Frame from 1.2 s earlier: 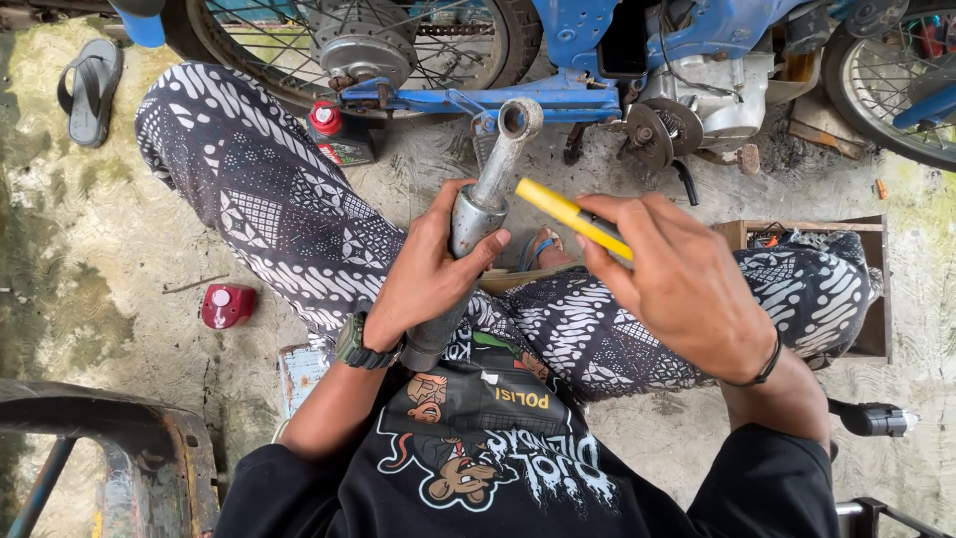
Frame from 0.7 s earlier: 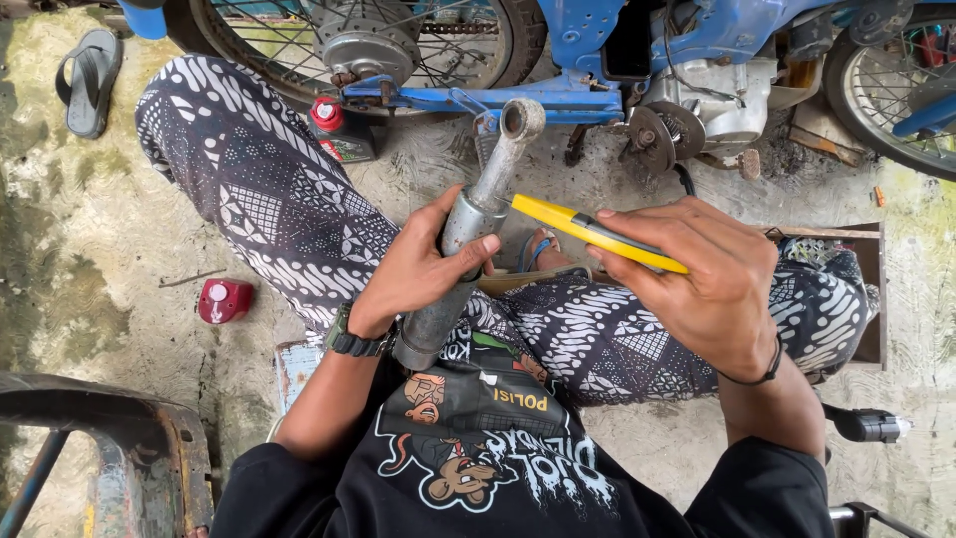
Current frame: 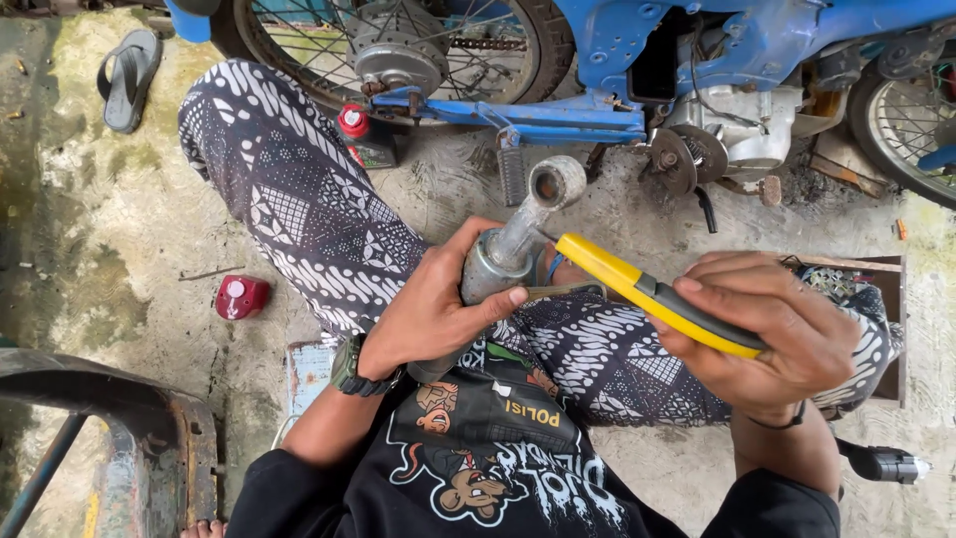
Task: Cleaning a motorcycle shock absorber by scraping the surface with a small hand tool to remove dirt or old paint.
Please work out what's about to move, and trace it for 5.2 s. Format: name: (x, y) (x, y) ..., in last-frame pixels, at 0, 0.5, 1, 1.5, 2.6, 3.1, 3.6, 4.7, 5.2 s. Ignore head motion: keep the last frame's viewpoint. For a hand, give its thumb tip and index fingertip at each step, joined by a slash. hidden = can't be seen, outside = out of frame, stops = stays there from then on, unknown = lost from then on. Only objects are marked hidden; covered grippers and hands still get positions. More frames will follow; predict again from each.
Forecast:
grey metal shock absorber: (493, 269) (479, 274) (484, 283) (480, 282) (472, 285) (471, 281) stops
yellow utility knife: (654, 294) (599, 309) (602, 312) (606, 297) (581, 317) (585, 302) (596, 293) (578, 295) (579, 296)
left hand: (527, 292)/(514, 246) (515, 283)/(502, 254) (514, 289)/(507, 254) (508, 293)/(504, 263) (504, 296)/(503, 268) (501, 293)/(502, 267) (501, 293)/(501, 268) (491, 279)/(487, 262) (492, 273)/(495, 262)
right hand: (654, 321)/(684, 290) (602, 340)/(620, 296) (611, 346)/(610, 311) (615, 344)/(618, 303) (605, 344)/(618, 314) (593, 335)/(613, 308) (605, 333)/(621, 308) (590, 321)/(606, 300) (593, 314)/(608, 296)

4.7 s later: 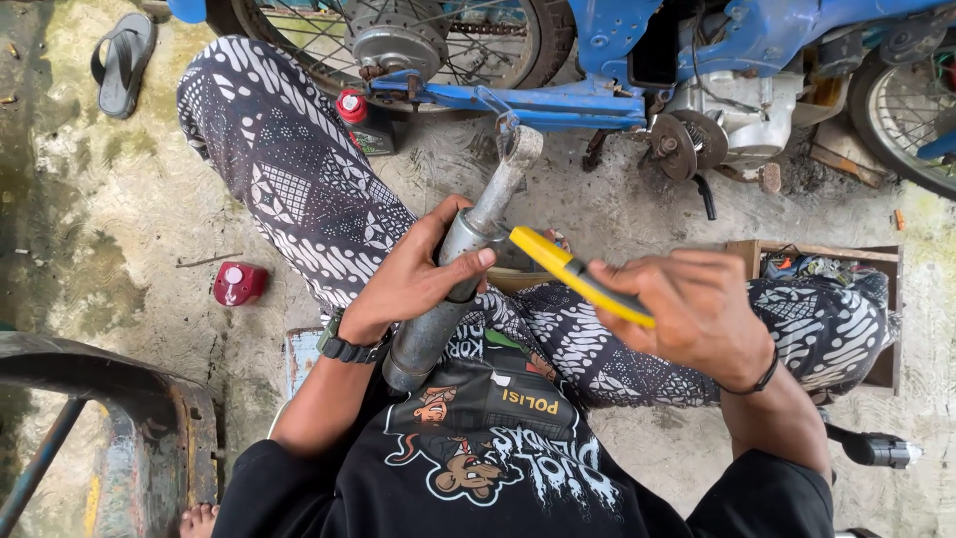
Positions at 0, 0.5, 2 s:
grey metal shock absorber: (463, 254) (466, 259) (481, 235)
yellow utility knife: (580, 275) (581, 276) (604, 254)
left hand: (493, 260)/(489, 243) (494, 253)/(496, 243) (512, 238)/(503, 220)
right hand: (591, 301)/(608, 280) (595, 294)/(609, 276) (614, 280)/(630, 267)

